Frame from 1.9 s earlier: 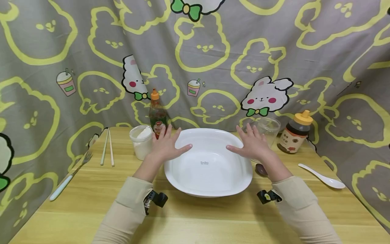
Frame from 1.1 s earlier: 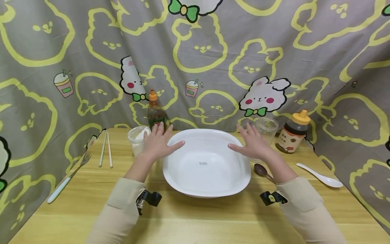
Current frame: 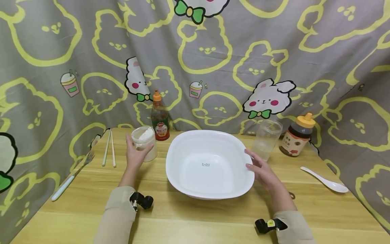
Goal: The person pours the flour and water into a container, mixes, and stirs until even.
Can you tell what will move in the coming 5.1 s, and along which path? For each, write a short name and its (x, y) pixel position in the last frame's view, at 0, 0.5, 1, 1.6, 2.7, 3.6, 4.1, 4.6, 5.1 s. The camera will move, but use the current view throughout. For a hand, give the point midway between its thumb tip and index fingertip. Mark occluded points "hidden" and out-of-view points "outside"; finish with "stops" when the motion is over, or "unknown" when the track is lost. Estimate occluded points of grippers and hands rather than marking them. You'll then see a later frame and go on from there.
clear plastic jar of flour: (145, 144) (145, 143) (145, 143) (146, 143) (152, 132) (172, 129) (176, 130) (180, 131) (182, 132)
left hand: (138, 139) (142, 139) (143, 140) (144, 140) (151, 129) (171, 130) (176, 130) (180, 131) (185, 132)

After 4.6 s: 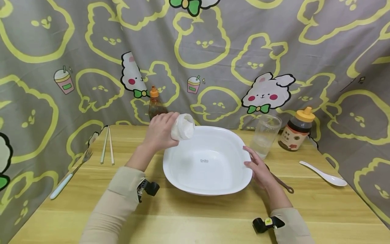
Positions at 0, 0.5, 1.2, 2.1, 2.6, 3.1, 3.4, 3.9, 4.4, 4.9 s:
clear plastic jar of flour: (177, 128) (179, 129) (182, 128) (182, 127) (182, 128) (183, 128) (184, 130) (185, 130) stops
left hand: (177, 128) (182, 129) (186, 129) (186, 128) (186, 129) (187, 130) (189, 131) (190, 131) (191, 132) (192, 133)

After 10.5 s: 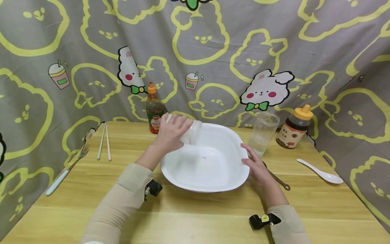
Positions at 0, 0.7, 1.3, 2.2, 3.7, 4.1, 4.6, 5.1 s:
clear plastic jar of flour: (183, 129) (184, 130) (182, 130) (177, 117) (143, 137) stops
left hand: (188, 131) (188, 131) (187, 132) (176, 119) (141, 134) (141, 133) (141, 134) (166, 146)

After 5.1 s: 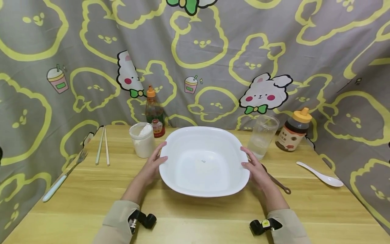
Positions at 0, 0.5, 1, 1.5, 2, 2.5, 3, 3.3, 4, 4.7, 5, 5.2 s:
tall clear water glass: (262, 136) (262, 136) (262, 137) (262, 137) (264, 132) (260, 133) (253, 141) (252, 144) (248, 147) stops
right hand: (243, 156) (259, 145) (266, 135) (264, 133) (264, 128) (261, 128) (253, 137) (251, 141) (245, 144) (241, 144) stops

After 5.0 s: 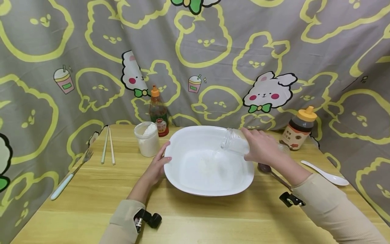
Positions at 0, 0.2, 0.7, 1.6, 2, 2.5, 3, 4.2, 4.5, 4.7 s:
tall clear water glass: (253, 144) (252, 144) (250, 144) (249, 144) (250, 144) (250, 144) hidden (265, 132) (270, 129) (269, 131)

